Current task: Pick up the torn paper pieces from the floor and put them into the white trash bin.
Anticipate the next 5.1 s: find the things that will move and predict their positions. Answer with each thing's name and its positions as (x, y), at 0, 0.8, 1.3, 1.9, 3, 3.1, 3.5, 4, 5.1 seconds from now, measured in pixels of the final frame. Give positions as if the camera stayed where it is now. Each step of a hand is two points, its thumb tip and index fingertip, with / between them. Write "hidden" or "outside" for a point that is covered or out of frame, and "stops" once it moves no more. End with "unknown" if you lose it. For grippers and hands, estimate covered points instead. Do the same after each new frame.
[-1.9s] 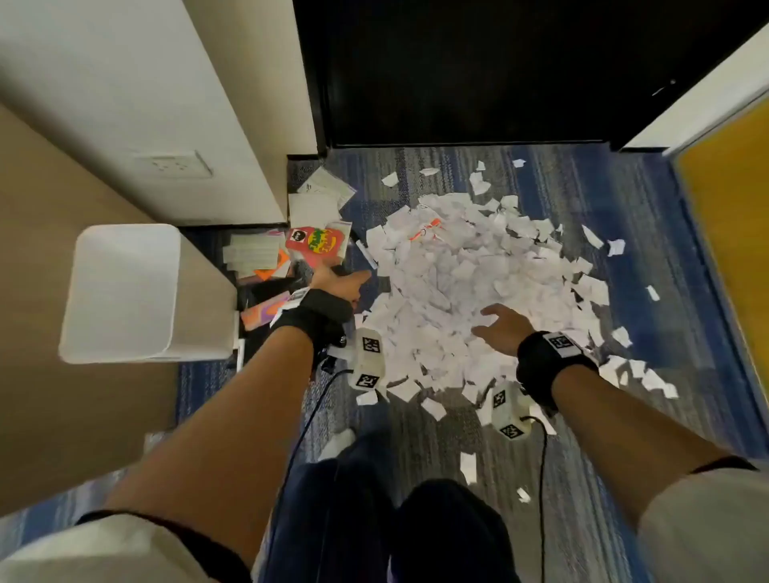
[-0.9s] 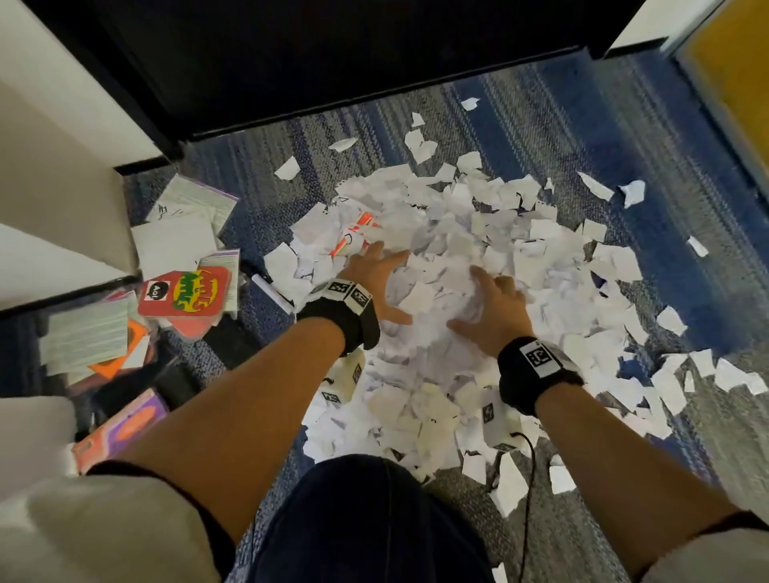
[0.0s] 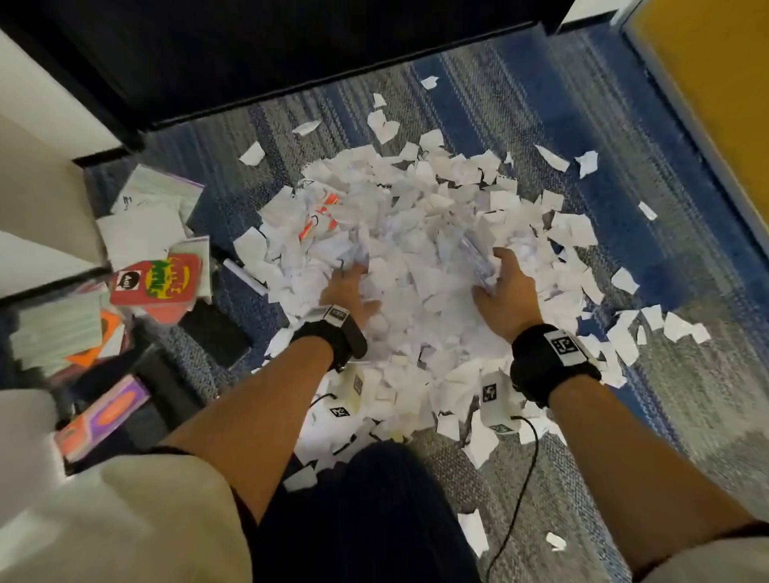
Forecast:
bunch of torn white paper: (351, 264) (181, 409) outside hidden outside outside hidden hidden hidden
bunch of torn white paper: (478, 258) (483, 281) (197, 251) outside outside hidden hidden hidden hidden
left hand: (378, 304)/(366, 271) (217, 366)/(221, 334) outside outside outside outside outside (351, 339)/(292, 299) (371, 311)/(381, 309)
right hand: (478, 288)/(490, 258) (488, 331)/(496, 322) (233, 321)/(257, 254) outside outside outside (289, 310)/(286, 296) (440, 341)/(493, 296) (507, 286)/(503, 287)

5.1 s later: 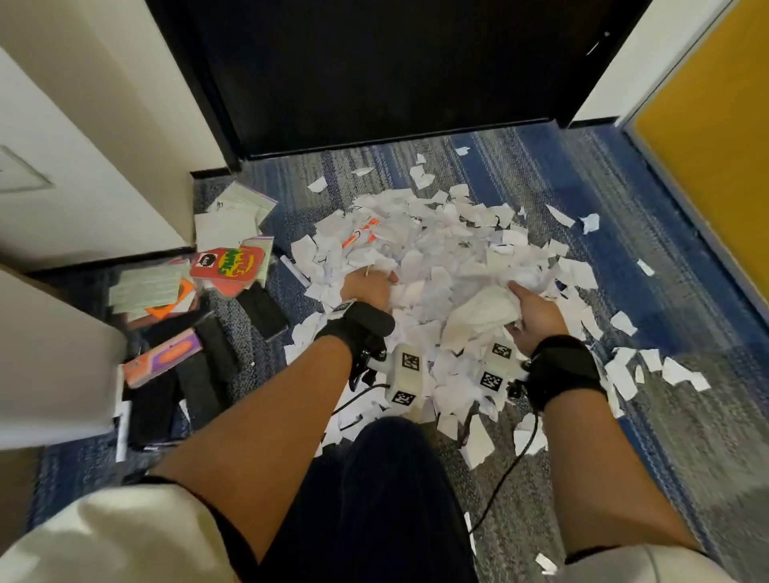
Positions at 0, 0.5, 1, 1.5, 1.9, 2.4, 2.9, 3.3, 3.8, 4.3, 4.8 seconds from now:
bunch of torn white paper: (375, 264) (159, 255) outside outside outside hidden hidden hidden hidden hidden hidden
bunch of torn white paper: (487, 310) (332, 247) outside outside outside outside hidden hidden hidden hidden hidden
bunch of torn white paper: hidden hidden hidden hidden hidden hidden hidden hidden hidden (374, 301) (355, 280)
bunch of torn white paper: hidden hidden hidden hidden hidden hidden hidden hidden (468, 288) (465, 332) (433, 309)
left hand: (394, 285)/(402, 284) (156, 247)/(160, 246) outside outside outside (63, 281)/(64, 271) (341, 338)/(328, 303) (388, 363)/(368, 316) (359, 338)/(354, 321) (414, 328)/(388, 308) (342, 276)/(333, 277)
right hand: (505, 284)/(503, 291) (339, 212)/(343, 217) outside outside outside (245, 286)/(246, 281) (414, 303)/(456, 260) (421, 298)/(440, 268) (459, 295)/(470, 295) (469, 342)/(466, 330) (419, 286)/(421, 298)

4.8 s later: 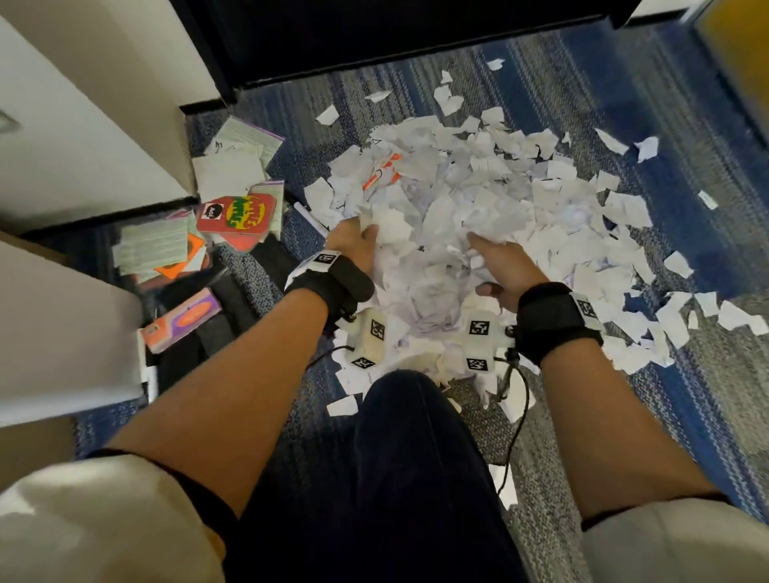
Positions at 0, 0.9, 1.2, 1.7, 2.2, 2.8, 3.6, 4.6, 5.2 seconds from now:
bunch of torn white paper: (384, 228) outside outside hidden hidden hidden hidden hidden hidden
bunch of torn white paper: (478, 258) outside outside hidden hidden hidden hidden hidden hidden
bunch of torn white paper: hidden hidden hidden hidden hidden hidden hidden (377, 271) (140, 183)
bunch of torn white paper: hidden hidden hidden hidden hidden hidden (447, 331) (460, 325) (309, 169)
left hand: (371, 224)/(359, 226) outside outside outside (281, 300)/(279, 266) (381, 333)/(352, 269) (386, 316)/(360, 264) (359, 271)/(366, 256) (95, 198)/(114, 185)
right hand: (464, 233)/(463, 247) outside outside outside (386, 333)/(422, 314) (415, 347)/(465, 309) (437, 299)/(452, 318) (461, 317)/(464, 328) (302, 197)/(294, 204)

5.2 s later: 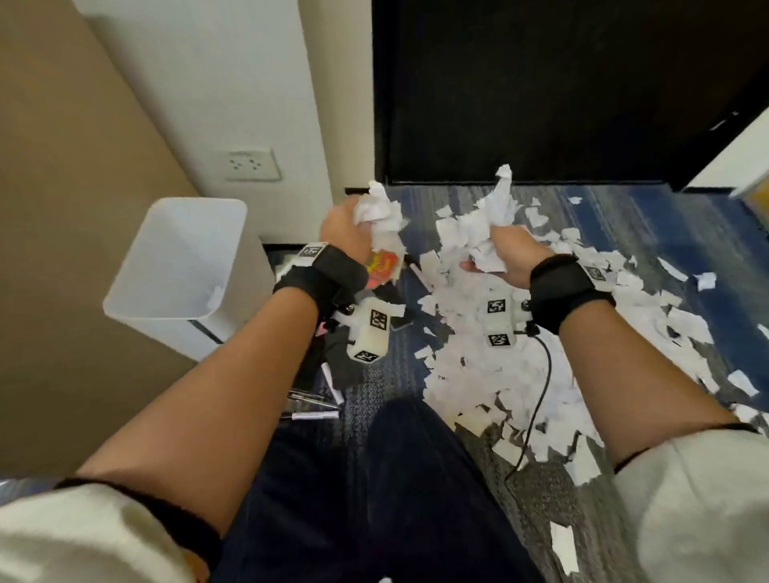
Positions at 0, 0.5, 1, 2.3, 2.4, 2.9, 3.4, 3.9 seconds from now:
bunch of torn white paper: (381, 216) (142, 219) (196, 287) hidden hidden hidden hidden hidden
bunch of torn white paper: (481, 226) (206, 207) (208, 280) hidden hidden hidden hidden hidden
bunch of torn white paper: hidden hidden hidden hidden hidden hidden (431, 256) (445, 272)
bunch of torn white paper: hidden hidden hidden hidden (431, 307) (457, 311) stops
left hand: (367, 217)/(371, 214) (120, 234)/(132, 216) (150, 263)/(140, 215) (400, 309)/(394, 296) (397, 306)/(394, 299) (399, 288)/(408, 281) (448, 295)/(432, 256) (439, 273)/(439, 275)
right hand: (477, 239)/(464, 245) (197, 207)/(210, 217) (202, 256)/(203, 238) (422, 332)/(420, 301) (426, 325)/(426, 305) (455, 320)/(459, 312) stops

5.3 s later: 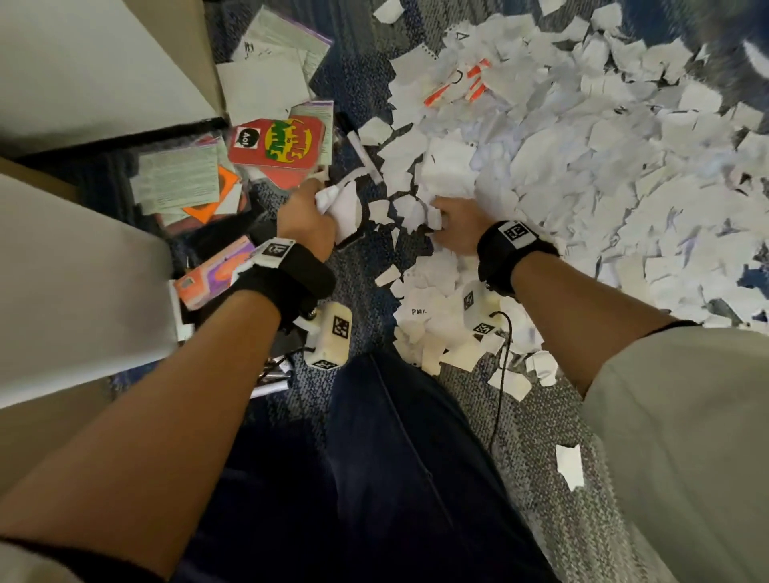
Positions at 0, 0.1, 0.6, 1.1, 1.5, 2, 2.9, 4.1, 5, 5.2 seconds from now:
bunch of torn white paper: (342, 204) (338, 217) (374, 227) (350, 205) outside outside outside hidden hidden hidden
bunch of torn white paper: (428, 216) (428, 240) (421, 290) (503, 217) outside outside outside hidden hidden hidden
torn paper bunch with orange-marked scrap: (460, 84) (460, 84) (460, 84) (460, 84) (460, 84) (460, 84) (460, 84) (460, 84) (474, 100) (464, 78)
left hand: (325, 197)/(324, 193) (328, 209)/(325, 207) (354, 232)/(358, 207) (320, 223)/(323, 194) outside outside (29, 188)/(36, 136) (386, 113)/(395, 100) (445, 117)/(444, 105) (440, 96)/(436, 91)
right hand: (429, 236)/(428, 222) (437, 258)/(438, 254) (429, 333)/(420, 285) (493, 241)/(485, 226) (118, 23)/outside outside (327, 195)/(329, 159) (443, 167)/(443, 171) (451, 189)/(442, 179) (455, 184)/(447, 178)

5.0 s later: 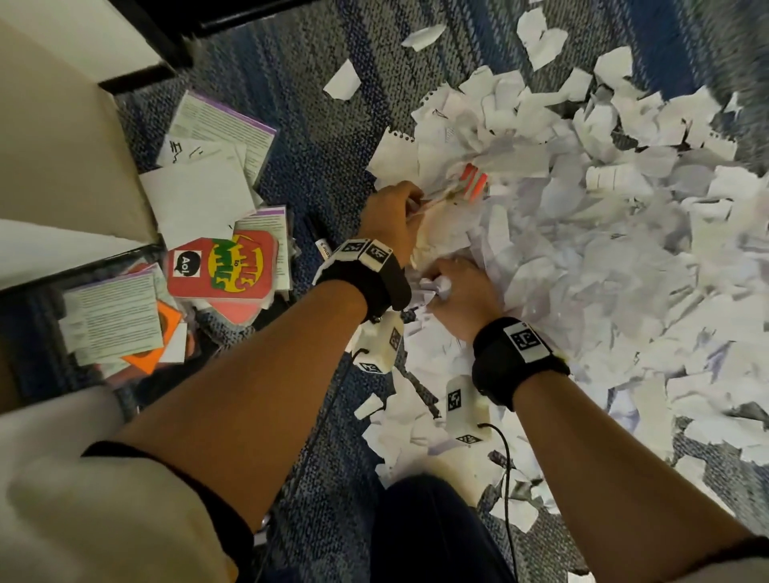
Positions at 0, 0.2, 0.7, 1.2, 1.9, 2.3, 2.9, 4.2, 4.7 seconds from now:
torn paper bunch with orange-marked scrap: (454, 192) (439, 179) (504, 226) hidden hidden outside hidden hidden hidden
bunch of torn white paper: (437, 285) (437, 283) (563, 338) hidden hidden outside hidden hidden hidden
left hand: (420, 216)/(418, 199) (411, 205)/(405, 194) (440, 270)/(428, 232) unknown
right hand: (434, 297)/(422, 287) (438, 293)/(428, 286) (546, 363)/(542, 323) unknown

